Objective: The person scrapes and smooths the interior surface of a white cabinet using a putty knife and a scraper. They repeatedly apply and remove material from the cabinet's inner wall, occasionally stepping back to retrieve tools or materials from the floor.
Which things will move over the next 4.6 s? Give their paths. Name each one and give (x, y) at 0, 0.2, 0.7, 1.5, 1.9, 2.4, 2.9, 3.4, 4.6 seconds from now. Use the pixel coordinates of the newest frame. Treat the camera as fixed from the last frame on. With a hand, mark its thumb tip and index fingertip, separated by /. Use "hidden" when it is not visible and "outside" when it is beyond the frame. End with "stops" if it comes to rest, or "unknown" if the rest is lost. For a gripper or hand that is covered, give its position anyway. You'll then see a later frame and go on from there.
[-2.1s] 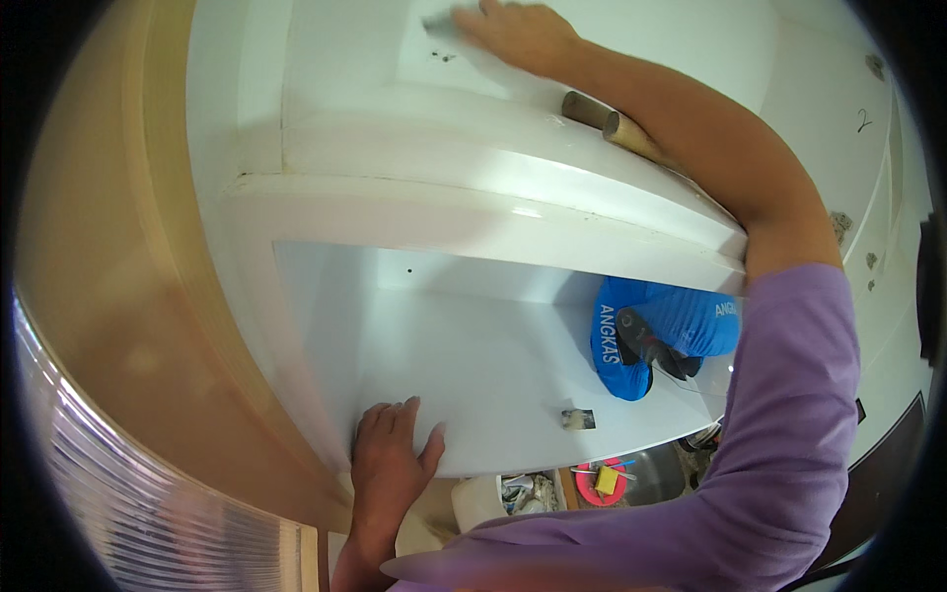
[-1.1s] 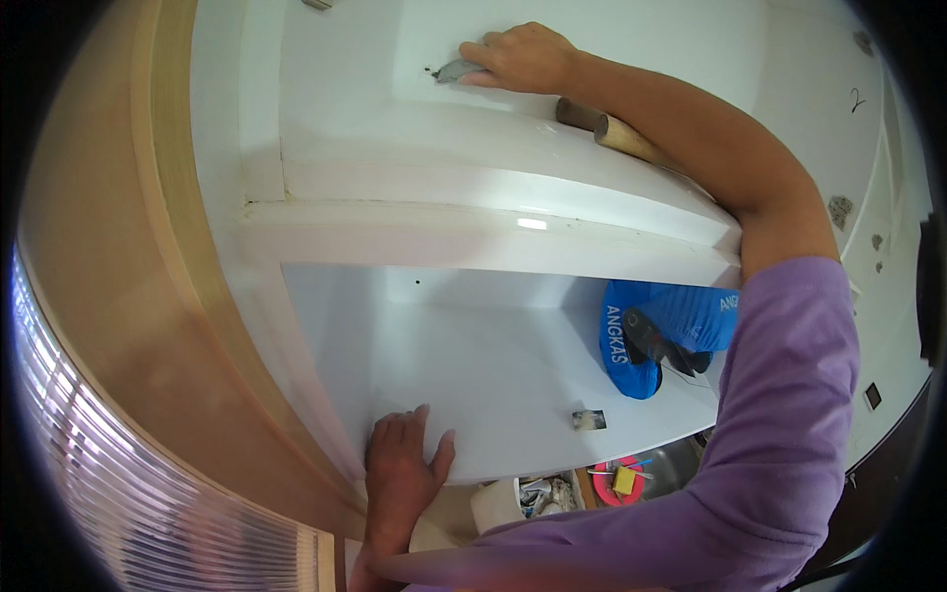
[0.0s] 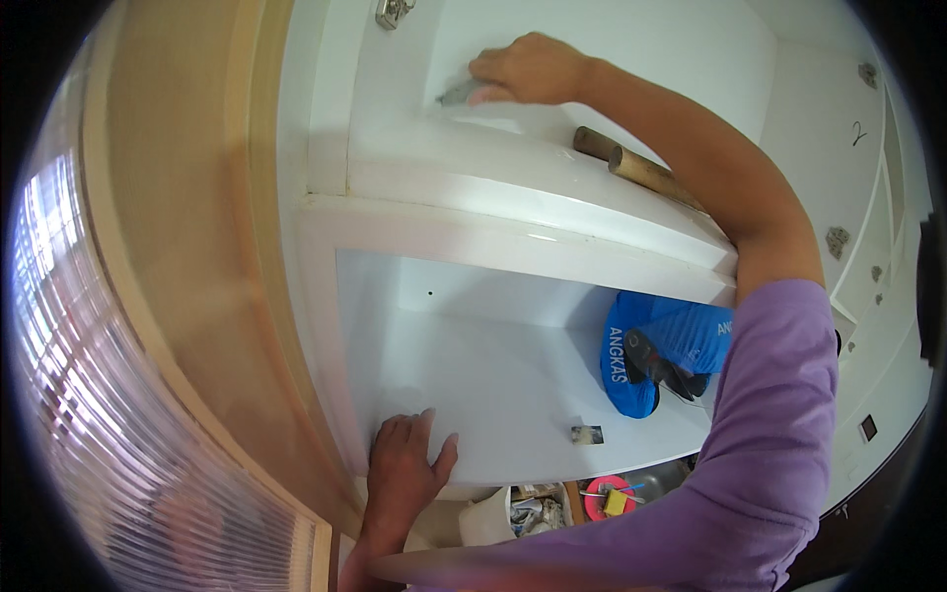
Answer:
gray utility knife: (463, 93) (496, 34) (494, 90) (498, 93) (492, 119) (498, 92) (522, 12) hidden (626, 567)
left hand: (450, 438)/(429, 414) (450, 440)/(431, 415) (451, 440)/(429, 415) (448, 440)/(430, 415) (451, 440)/(431, 415) (450, 439)/(428, 413) (446, 436)/(426, 408) (414, 430)/(396, 403) (367, 382)/(347, 361)
right hand: (474, 90)/(483, 68) (508, 38)/(521, 38) (497, 92)/(518, 88) (501, 103)/(521, 93) (504, 121)/(522, 108) (501, 102)/(520, 89) (522, 29)/(540, 20) (844, 165)/(832, 148) (630, 567)/(629, 571)

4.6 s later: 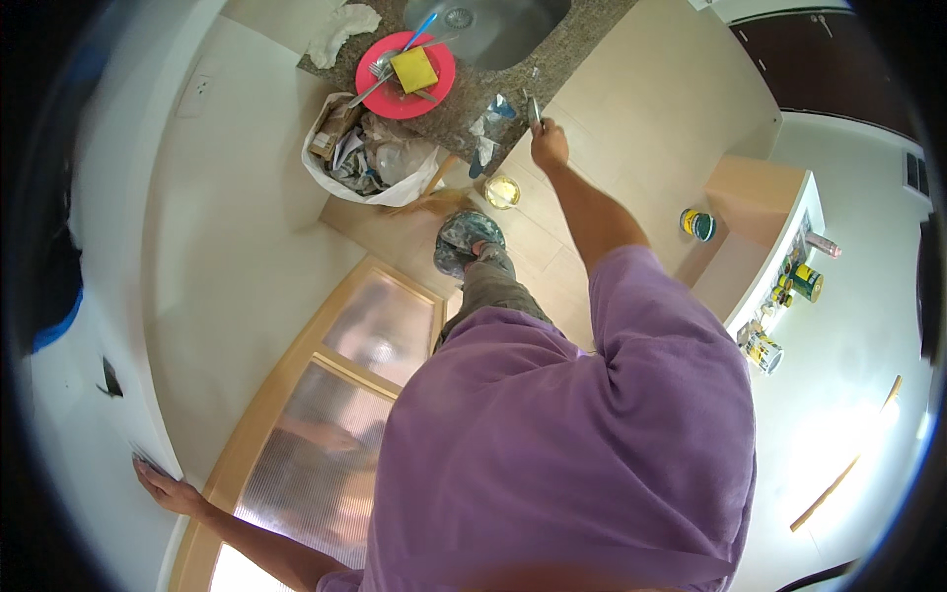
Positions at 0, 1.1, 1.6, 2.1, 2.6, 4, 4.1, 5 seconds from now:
gray utility knife: (534, 114) outside hidden hidden hidden hidden hidden hidden

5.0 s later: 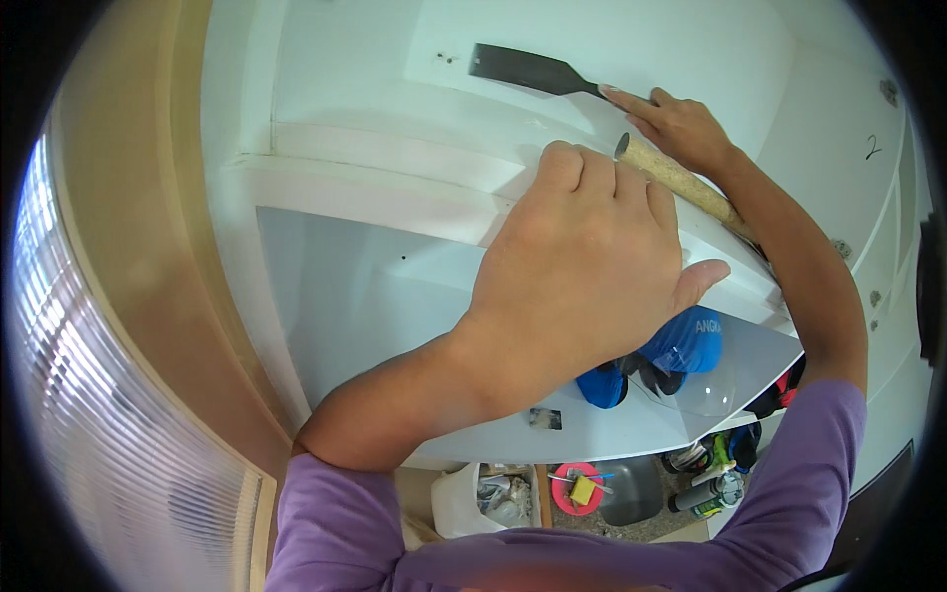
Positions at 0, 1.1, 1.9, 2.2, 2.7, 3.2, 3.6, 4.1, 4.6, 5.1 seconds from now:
wide chisel with wooden handle: (587, 87) (565, 72) (552, 77) (576, 81) (580, 81) (541, 67) (554, 75) (580, 83) (678, 88) (709, 123)
left hand: (689, 265)/(617, 216) (691, 263)/(620, 220) (686, 263)/(619, 223) (686, 264)/(618, 229) (685, 262)/(619, 219) (688, 256)/(621, 213) (689, 254)/(622, 210) (681, 251)/(617, 207) (669, 231)/(626, 177) (399, 24)/(398, 4)
right hand: (632, 116)/(601, 86) (612, 100)/(579, 73) (609, 106)/(576, 78) (625, 110)/(592, 83) (621, 103)/(589, 77) (598, 94)/(560, 68) (611, 103)/(578, 75) (628, 112)/(596, 82) (725, 134)/(707, 98) (756, 183)/(756, 145)

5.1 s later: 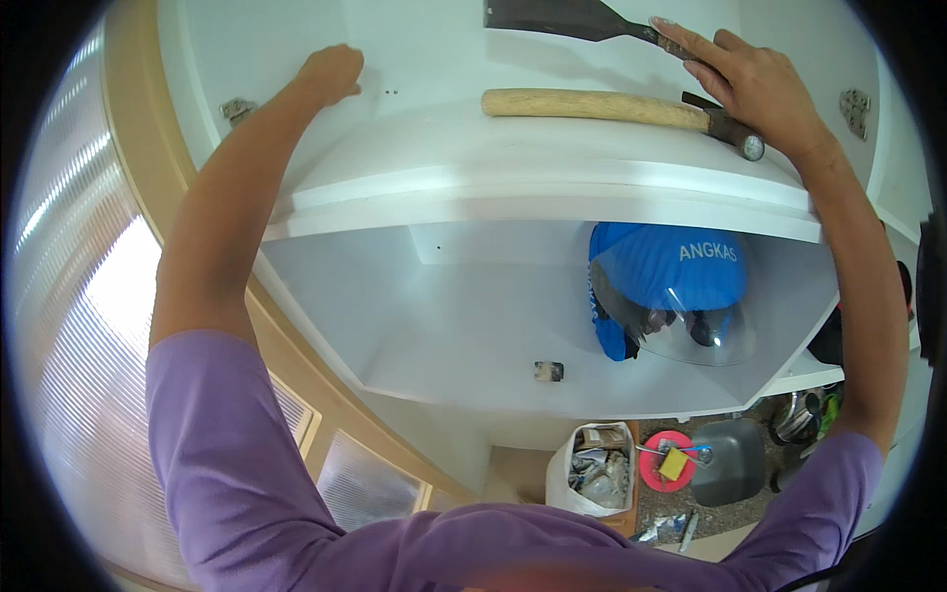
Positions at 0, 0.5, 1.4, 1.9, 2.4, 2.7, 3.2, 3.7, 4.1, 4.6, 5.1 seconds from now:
wide chisel with wooden handle: (633, 30) (695, 51) hidden hidden (872, 453) (795, 479) (563, 317) (560, 346) stops
larger blue putty knife: (650, 534) (650, 534) (650, 534) (650, 534) (650, 534) (650, 534) (650, 534) (650, 534) (650, 534) (647, 530) (640, 509)
left hand: (354, 88)/(347, 74) (375, 100)/(371, 87) outside (516, 478)/(514, 473) (491, 510)/(494, 494) (485, 522)/(480, 501) (470, 543)/(468, 537) (491, 545)/(484, 546) (587, 540)/(582, 533) (618, 532)/(617, 535) (600, 517)/(605, 518)

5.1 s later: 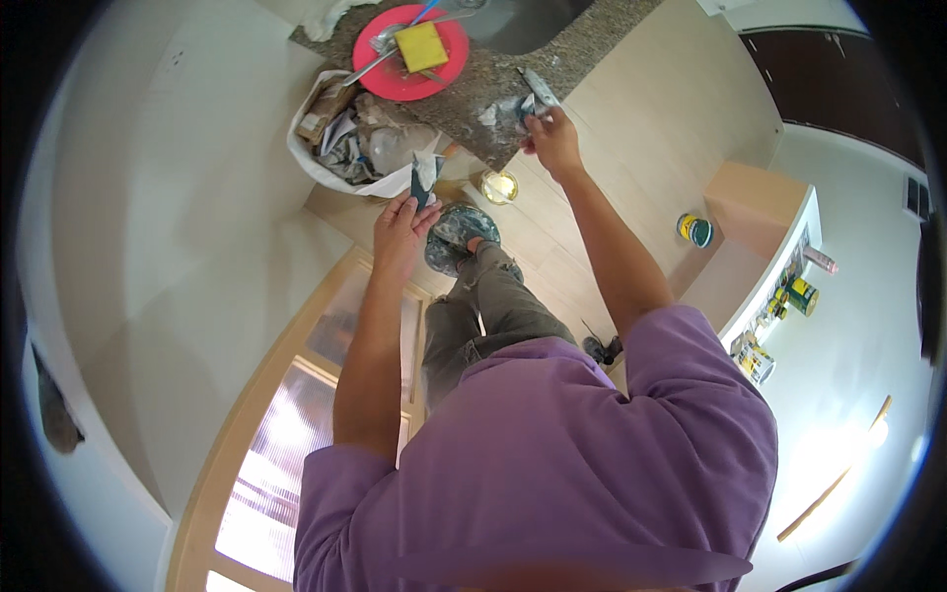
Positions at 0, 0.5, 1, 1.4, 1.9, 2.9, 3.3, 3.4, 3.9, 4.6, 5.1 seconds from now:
larger blue putty knife: (422, 178) (433, 140) (477, 534) outside hidden outside outside outside outside outside hidden
smaller blue putty knife: (525, 111) (440, 170) (444, 119) (416, 139) (342, 249) (352, 239) (424, 316) (403, 296) (391, 328) (283, 380) (248, 410)
left hand: (412, 198)/(419, 189) (392, 157)/(393, 142) (346, 211)/(345, 183) (274, 290)/(291, 240) (253, 368)/(262, 288) (279, 382)/(300, 341) (284, 403)/(302, 361) (290, 398)/(308, 358) (285, 384)/(308, 341) (200, 381)/(196, 331) (113, 532)/(104, 500)
right hand: (524, 121)/(528, 117) (457, 183)/(448, 204) (478, 151)/(452, 176) (533, 181)/(510, 109) (445, 237)/(365, 273) (362, 237)/(362, 253) (404, 283)/(415, 293) (389, 273)/(399, 298) (370, 306)/(388, 321) (359, 372)/(294, 414) (297, 420)/(255, 391)

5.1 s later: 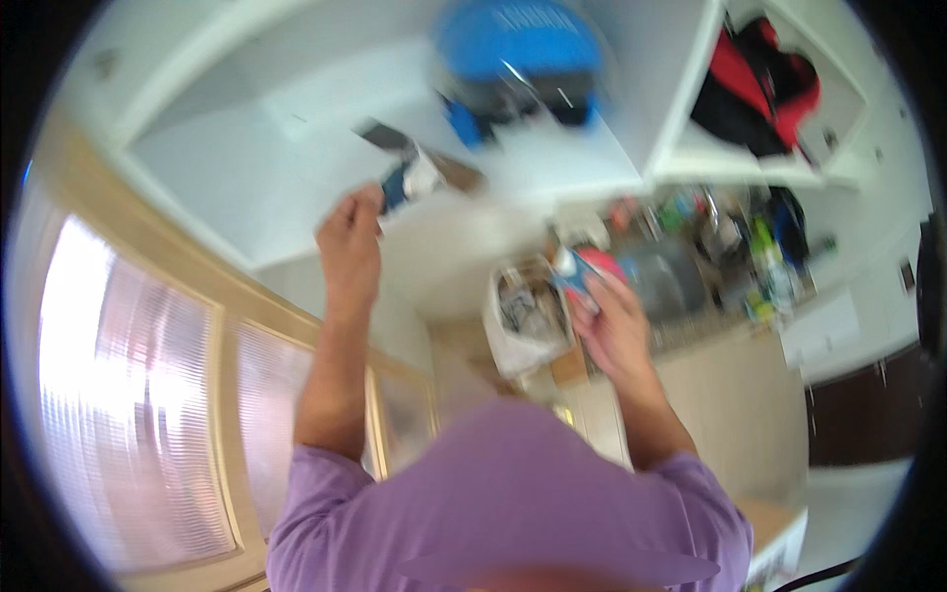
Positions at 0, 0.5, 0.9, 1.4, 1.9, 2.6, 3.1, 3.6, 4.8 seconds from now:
larger blue putty knife: (407, 181) (310, 185) (320, 192) (318, 197) stops
smaller blue putty knife: (573, 271) outside outside outside outside outside outside outside outside
left hand: (375, 191)/(384, 193) (292, 192)/(302, 191) (301, 196)/(310, 195) stops
right hand: (594, 277)/(581, 270) outside outside outside outside outside outside outside outside

